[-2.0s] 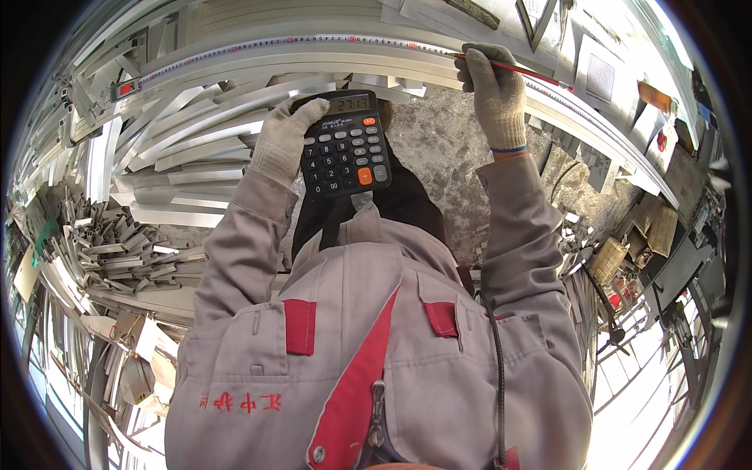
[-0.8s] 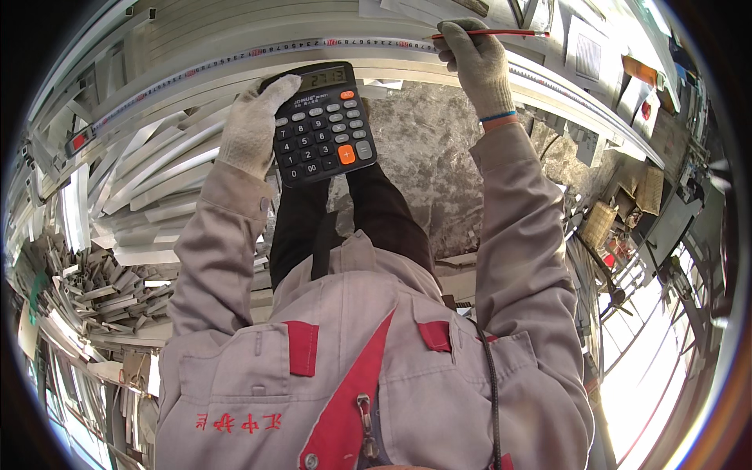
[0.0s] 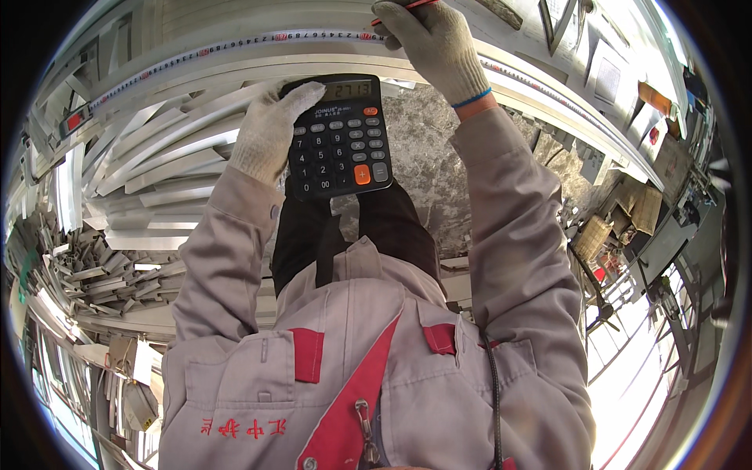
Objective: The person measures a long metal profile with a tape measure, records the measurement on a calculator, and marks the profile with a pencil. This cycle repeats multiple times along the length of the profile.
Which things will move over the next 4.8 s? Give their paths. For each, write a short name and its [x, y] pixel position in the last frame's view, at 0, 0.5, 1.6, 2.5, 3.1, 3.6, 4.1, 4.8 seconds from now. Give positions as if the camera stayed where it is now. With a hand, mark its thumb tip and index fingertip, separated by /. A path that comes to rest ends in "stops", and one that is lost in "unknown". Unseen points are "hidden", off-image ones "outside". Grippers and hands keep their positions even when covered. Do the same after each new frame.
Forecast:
black calculator: [337, 136] [332, 150] [337, 156] [334, 154] [327, 157] [329, 160] [316, 167] [285, 201]
red pencil: [421, 4] [413, 3] [415, 2] [430, 3] [449, 24] [437, 29] [459, 52] [437, 259]
left hand: [319, 87]/[326, 81] [315, 104]/[320, 97] [321, 107]/[324, 105] [316, 107]/[320, 104] [306, 113]/[310, 107] [309, 117]/[311, 108] [290, 127]/[295, 118] [241, 162]/[245, 154]
right hand: [384, 5]/[382, 19] [377, 5]/[377, 16] [374, 7]/[377, 16] [378, 8]/[378, 15] [390, 17]/[388, 16] [379, 24]/[379, 20] [406, 36]/[402, 30] [403, 235]/[398, 232]

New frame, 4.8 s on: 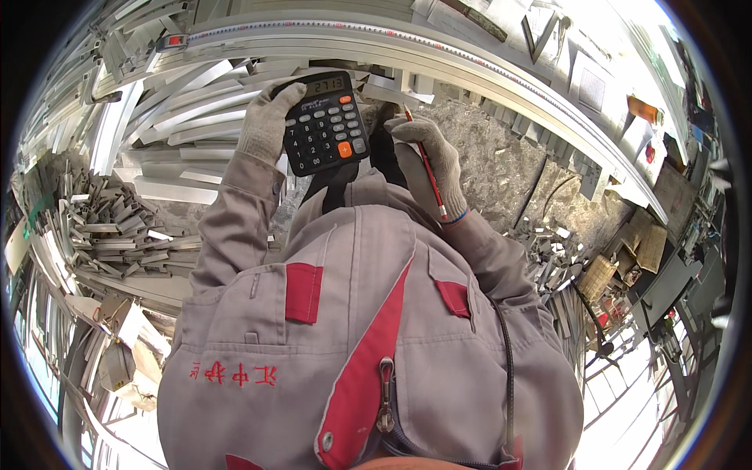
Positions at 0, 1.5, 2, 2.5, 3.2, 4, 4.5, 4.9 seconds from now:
black calculator: [321, 123] [327, 134] [328, 128] [336, 123] [353, 124] [364, 109] [372, 102] [379, 96]
red pencil: [425, 162] [367, 182] [352, 189] [417, 187] [466, 176] [521, 89] [514, 57] [512, 52]
left hand: [300, 87]/[302, 86] [314, 90]/[322, 87] [319, 85]/[325, 80] [316, 82]/[321, 80] [337, 81]/[340, 81] [354, 71]/[358, 70] [363, 62]/[364, 64] [369, 58]/[371, 59]
right hand: [402, 143]/[397, 133] [351, 178]/[341, 175] [338, 192]/[327, 190] [394, 161]/[391, 165] [441, 146]/[436, 127] [489, 68]/[486, 64] [486, 47]/[479, 50] [485, 43]/[478, 46]

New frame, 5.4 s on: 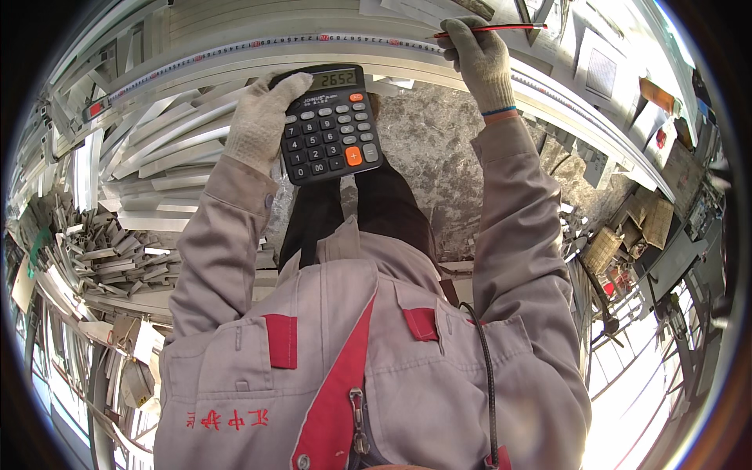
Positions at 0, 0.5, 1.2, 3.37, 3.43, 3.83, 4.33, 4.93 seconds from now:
black calculator: [328, 123] [332, 123] [334, 133] [331, 142] [331, 142] [330, 142] [320, 144] [285, 163]
red pencil: [490, 28] [473, 22] [405, 9] [409, 10] [409, 10] [411, 10] [430, 9] [445, 49]
left hand: [305, 78]/[312, 74] [312, 78]/[320, 75] [313, 90]/[320, 88] [316, 100]/[319, 95] [316, 100]/[318, 95] [314, 100]/[318, 95] [302, 104]/[309, 99] [256, 126]/[262, 119]
right hand: [452, 25]/[444, 27] [436, 21]/[426, 24] [375, 11]/[376, 24] [375, 15]/[378, 20] [375, 14]/[377, 20] [374, 15]/[377, 20] [382, 10]/[378, 13] [398, 35]/[389, 30]

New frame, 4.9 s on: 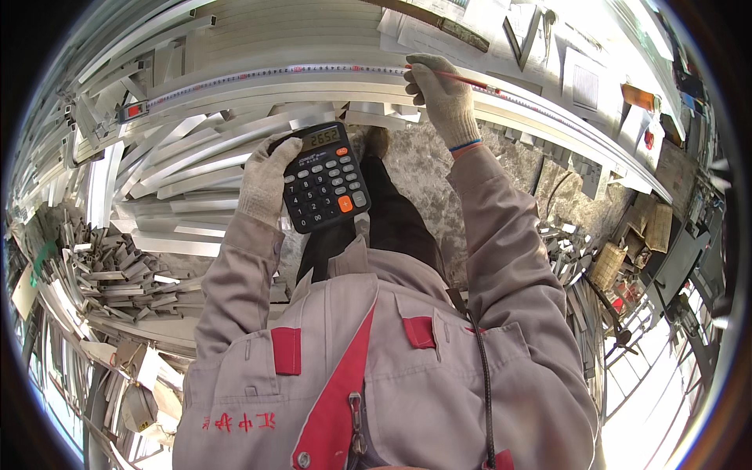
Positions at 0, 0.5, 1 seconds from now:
black calculator: [320, 177] [298, 186] [282, 195]
red pencil: [454, 78] [423, 211] [381, 236]
left hand: [295, 141]/[299, 137] [268, 153]/[273, 147] [248, 168]/[256, 157]
right hand: [416, 67]/[407, 63] [392, 185]/[380, 176] [350, 221]/[343, 212]

